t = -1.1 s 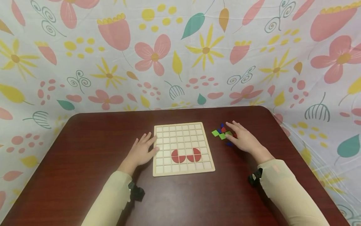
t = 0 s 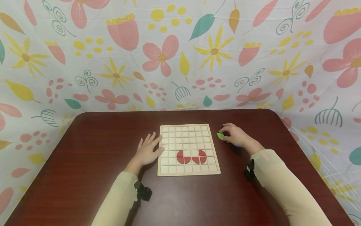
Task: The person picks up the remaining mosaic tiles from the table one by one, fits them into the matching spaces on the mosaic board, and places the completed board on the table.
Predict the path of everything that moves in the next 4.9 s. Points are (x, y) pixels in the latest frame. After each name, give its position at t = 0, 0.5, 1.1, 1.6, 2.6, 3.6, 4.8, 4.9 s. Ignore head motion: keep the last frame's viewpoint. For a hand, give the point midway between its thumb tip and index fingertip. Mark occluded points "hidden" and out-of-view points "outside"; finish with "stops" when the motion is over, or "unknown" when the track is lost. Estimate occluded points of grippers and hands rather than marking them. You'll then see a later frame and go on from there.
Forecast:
green square tile: (221, 135) (220, 134) (216, 131) (211, 130) (201, 132) (191, 133) (187, 133) (186, 133)
right hand: (226, 136) (225, 135) (222, 132) (217, 131) (205, 132) (196, 133) (191, 134) (191, 134)

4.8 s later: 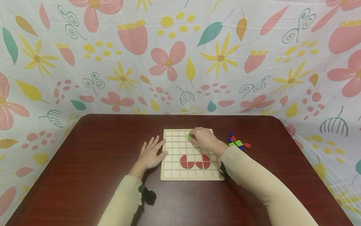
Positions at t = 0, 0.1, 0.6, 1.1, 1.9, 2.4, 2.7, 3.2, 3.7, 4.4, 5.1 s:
right hand: (194, 138) (194, 138) (193, 139) (193, 139) (195, 139) (202, 138) (206, 138) (213, 139) (220, 139) (230, 137) (237, 139)

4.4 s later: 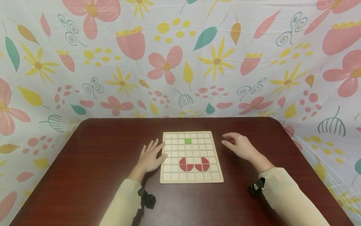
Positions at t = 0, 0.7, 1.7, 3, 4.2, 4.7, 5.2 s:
right hand: (228, 139) (235, 141) (238, 147) (237, 148) (238, 146) (236, 144) (234, 142)

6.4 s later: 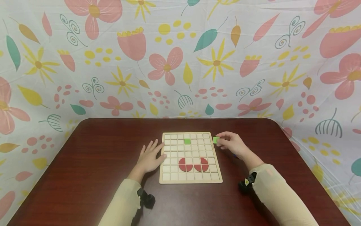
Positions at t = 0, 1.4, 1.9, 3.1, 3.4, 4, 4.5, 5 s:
green square tile: (217, 140) (205, 140) (202, 140) (197, 140) (196, 141) stops
right hand: (222, 138) (210, 138) (208, 138) (204, 138) (202, 139) stops

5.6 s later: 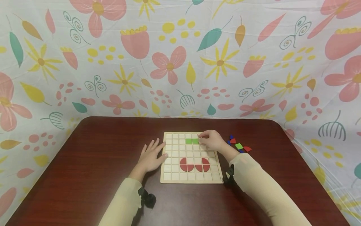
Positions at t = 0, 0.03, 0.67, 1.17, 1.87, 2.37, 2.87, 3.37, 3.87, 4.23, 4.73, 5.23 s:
right hand: (204, 138) (205, 138) (209, 139) (214, 140) (222, 140) (228, 139) (236, 140) (242, 140) (246, 140) (247, 142) (245, 144) (244, 145)

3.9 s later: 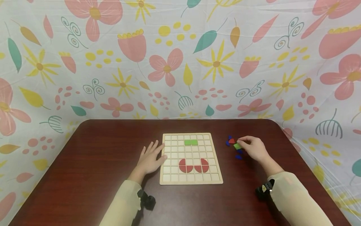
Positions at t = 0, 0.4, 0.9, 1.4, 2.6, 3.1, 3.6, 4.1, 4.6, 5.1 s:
green square tile: (237, 146) (237, 146) (237, 146) (237, 146) (237, 144) (238, 142) (237, 141) (235, 141) (232, 141) (228, 141)
right hand: (244, 140) (245, 142) (243, 144) (242, 145) (242, 144) (243, 141) (243, 139) (242, 139) (238, 138) (235, 138)

